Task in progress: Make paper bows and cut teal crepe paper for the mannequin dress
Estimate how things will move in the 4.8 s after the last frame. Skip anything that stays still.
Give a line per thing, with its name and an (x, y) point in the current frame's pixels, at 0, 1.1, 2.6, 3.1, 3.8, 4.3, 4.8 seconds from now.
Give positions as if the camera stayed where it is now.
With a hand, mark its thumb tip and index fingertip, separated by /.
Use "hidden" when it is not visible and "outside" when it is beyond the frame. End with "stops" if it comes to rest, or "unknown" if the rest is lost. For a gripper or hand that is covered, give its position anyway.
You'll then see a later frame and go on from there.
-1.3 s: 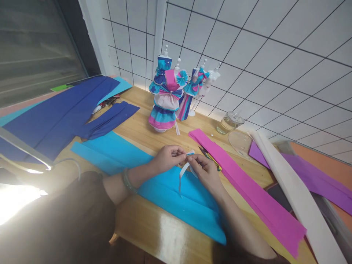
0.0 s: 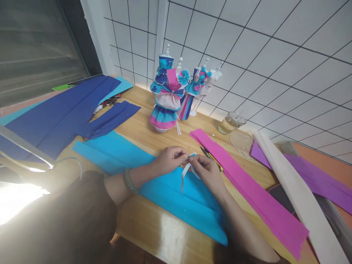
right hand: (191, 159)/(189, 166) (191, 160)/(190, 159) (192, 162)/(190, 165) (191, 158)/(191, 160) (190, 159)/(188, 158) (189, 160)/(188, 160) (189, 160)/(189, 163)

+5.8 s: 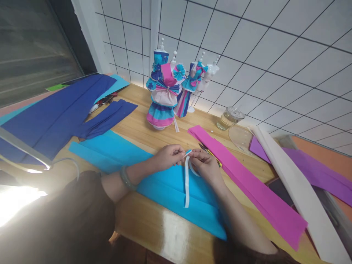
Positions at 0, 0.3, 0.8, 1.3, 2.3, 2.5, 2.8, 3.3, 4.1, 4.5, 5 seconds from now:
small folded teal and white paper piece: (188, 153) (184, 152) (183, 150) (181, 145) (186, 150) (185, 151) (186, 153) (187, 158) (190, 153) stops
left hand: (187, 154)/(186, 159) (189, 151)/(184, 154) (187, 150)/(184, 154) (185, 145)/(183, 150) (187, 151)/(185, 155) (187, 152)/(186, 156) (186, 153)/(183, 161) (187, 159)/(183, 166) (190, 155)/(189, 154) (188, 155)/(190, 156) (185, 154)/(186, 158)
right hand: (190, 158)/(186, 157) (186, 157)/(185, 153) (187, 158)/(185, 149) (191, 156)/(188, 148) (189, 155)/(187, 158) (190, 154)/(186, 156) (190, 156)/(186, 155) (189, 161)/(186, 160) (191, 154)/(190, 158) (190, 154)/(189, 158) (188, 157)/(187, 157)

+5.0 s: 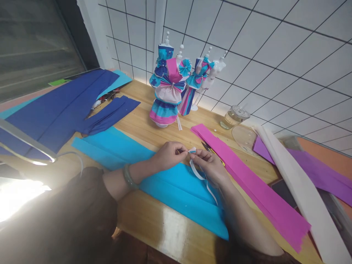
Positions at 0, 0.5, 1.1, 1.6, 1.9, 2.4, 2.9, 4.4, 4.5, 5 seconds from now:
small folded teal and white paper piece: (192, 151) (191, 150) (193, 151) (188, 146) (184, 145) (185, 146) (185, 146) (185, 140) (185, 141) (188, 141)
roll of white double-sided tape: (197, 169) (196, 169) (198, 169) (193, 165) (193, 161) (193, 160) (193, 161) (190, 157) stops
yellow and black handled snips: (212, 153) (212, 153) (212, 153) (212, 153) (212, 153) (212, 149) (210, 149) (199, 162) stops
left hand: (188, 153)/(188, 156) (188, 153)/(188, 156) (191, 154)/(191, 157) (187, 148)/(185, 153) (185, 145)/(183, 149) (187, 146)/(187, 150) (187, 145)/(187, 150) (186, 140)/(186, 144) (187, 141)/(186, 145) (187, 142)/(186, 147)
right hand: (192, 155)/(190, 155) (191, 154)/(190, 156) (191, 156)/(191, 156) (191, 155)/(192, 143) (196, 152)/(197, 142) (210, 151)/(209, 147) (211, 152)/(208, 151) (198, 151)/(192, 161) (197, 151)/(191, 161) (197, 151)/(194, 160)

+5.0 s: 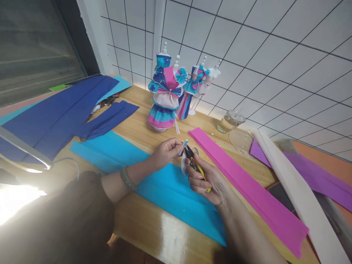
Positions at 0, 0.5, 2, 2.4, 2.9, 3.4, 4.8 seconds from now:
small folded teal and white paper piece: (185, 144) (186, 144) (169, 134) (179, 141) (189, 150) (190, 153) (187, 162)
roll of white double-sided tape: (189, 161) (189, 161) (195, 152) stops
yellow and black handled snips: (195, 164) (196, 166) (197, 156) (200, 155) (192, 150) stops
left hand: (184, 146)/(184, 150) (186, 148)/(188, 150) (171, 133)/(171, 137) (180, 141)/(180, 146) (188, 153)/(187, 157) (189, 157)/(188, 161) (188, 161)/(189, 171)
right hand: (194, 154)/(191, 164) (196, 155)/(191, 164) (200, 163)/(198, 157) (197, 157)/(200, 154) (192, 157)/(188, 159) (192, 157)/(189, 161) (191, 161)/(189, 167)

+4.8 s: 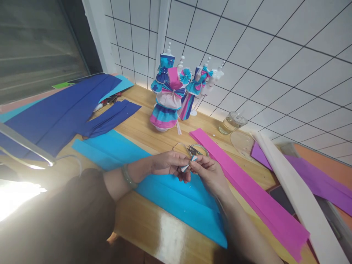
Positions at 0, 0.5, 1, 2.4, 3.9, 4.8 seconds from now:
small folded teal and white paper piece: (189, 163) (193, 159) (195, 157) (191, 159) (191, 154) (188, 152)
left hand: (190, 162)/(191, 172) (193, 158)/(192, 167) (190, 150)/(190, 156) (193, 159)/(193, 160) (192, 159)/(193, 155) (188, 156)/(187, 151)
right hand: (193, 161)/(191, 167) (194, 158)/(193, 164) (196, 156)/(196, 162) (198, 154)/(194, 160) (192, 157)/(189, 158) (203, 154)/(199, 151)

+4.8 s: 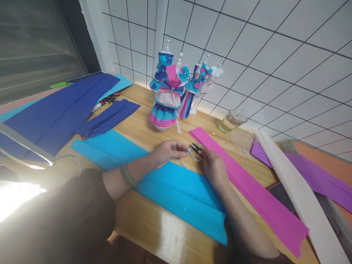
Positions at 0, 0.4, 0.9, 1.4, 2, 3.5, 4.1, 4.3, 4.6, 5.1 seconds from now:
small folded teal and white paper piece: (188, 151) (189, 156) (187, 159) (190, 154) (190, 156) (187, 154) (188, 152) (188, 152) (190, 150) (191, 158)
yellow and black handled snips: (199, 151) (206, 156) (207, 156) (199, 155) (195, 157) (200, 155) (198, 158) (198, 158) (203, 155) (203, 159)
left hand: (188, 155)/(187, 150) (191, 159)/(189, 155) (192, 166)/(194, 158) (191, 156)/(191, 156) (191, 158)/(191, 157) (189, 152)/(190, 150) (188, 153)/(188, 147) (188, 153)/(187, 147) (187, 150)/(187, 146) (189, 159)/(196, 158)
right hand: (203, 153)/(198, 149) (192, 160)/(193, 151) (193, 158)/(192, 159) (199, 157)/(192, 153) (193, 160)/(192, 161) (193, 157)/(189, 156) (187, 160)/(185, 158) (188, 160)/(188, 163) (193, 158)/(194, 160) (195, 157)/(198, 165)

